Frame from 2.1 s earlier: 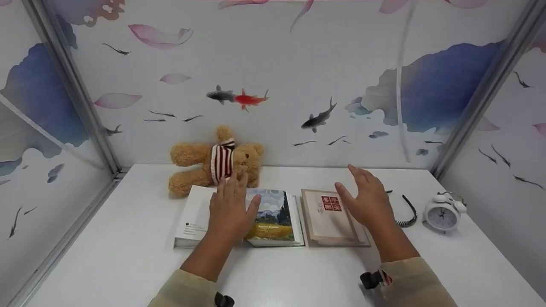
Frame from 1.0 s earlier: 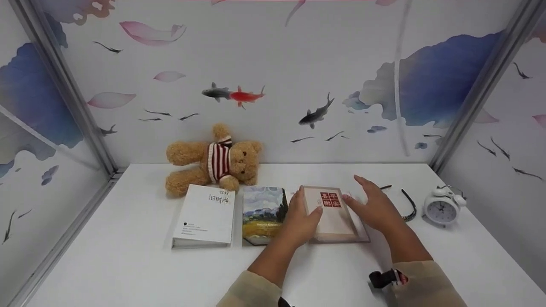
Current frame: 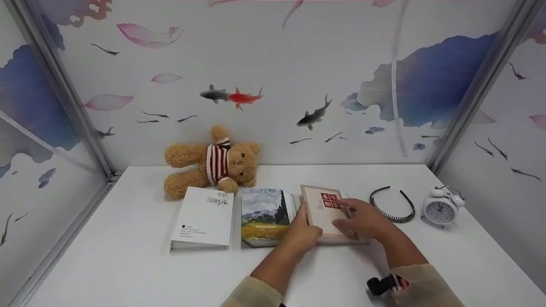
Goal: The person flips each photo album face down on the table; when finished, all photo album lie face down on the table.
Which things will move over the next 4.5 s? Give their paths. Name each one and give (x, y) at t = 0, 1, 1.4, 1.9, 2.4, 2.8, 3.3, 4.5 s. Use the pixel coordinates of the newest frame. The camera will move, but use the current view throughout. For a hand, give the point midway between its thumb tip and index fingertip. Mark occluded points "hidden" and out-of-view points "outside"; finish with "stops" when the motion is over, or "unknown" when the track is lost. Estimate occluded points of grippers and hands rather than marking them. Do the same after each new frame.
left hand: (315, 214) (330, 194) (332, 191) (325, 193) (334, 203) (338, 213) (336, 220) (302, 204)
right hand: (336, 211) (328, 188) (334, 182) (345, 184) (343, 184) (345, 192) (347, 201) (320, 196)

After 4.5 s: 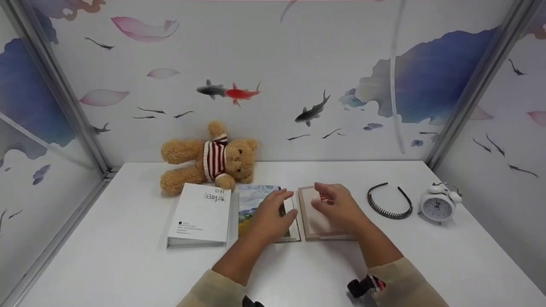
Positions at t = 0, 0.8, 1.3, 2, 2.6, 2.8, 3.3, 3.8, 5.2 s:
photo album with landscape painting cover: (266, 213) (266, 213) (265, 213) (268, 209) (265, 206) (262, 205) (265, 204) (272, 204) (269, 207)
left hand: (300, 200) (249, 195) (248, 203) (254, 190) (262, 189) (265, 187) (269, 191) (266, 191) (268, 215)
right hand: (318, 193) (290, 194) (285, 202) (276, 204) (271, 195) (271, 190) (276, 185) (282, 188) (283, 201)

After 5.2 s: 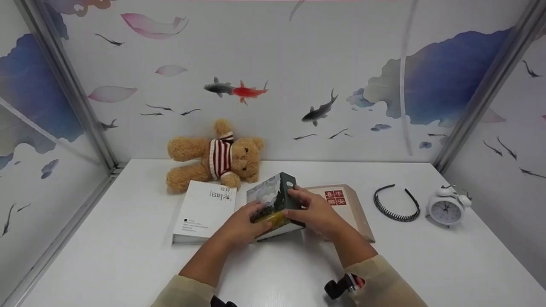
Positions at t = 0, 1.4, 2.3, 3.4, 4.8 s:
left hand: (274, 214) (272, 219) (194, 193) (193, 205) (207, 192)
right hand: (289, 200) (291, 207) (241, 204) (222, 214) (223, 195)

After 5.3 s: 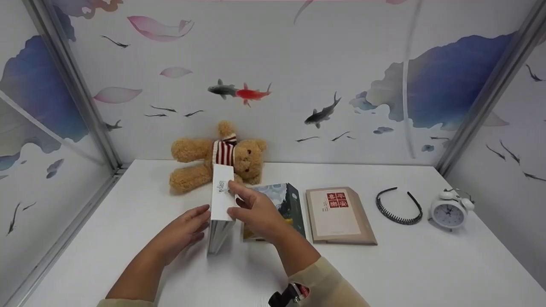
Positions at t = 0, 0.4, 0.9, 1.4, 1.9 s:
white photo album: (221, 208) (214, 208) (207, 211) stops
left hand: (217, 208) (211, 208) (203, 212) stops
right hand: (233, 196) (228, 199) (225, 208) (227, 215) (228, 218)

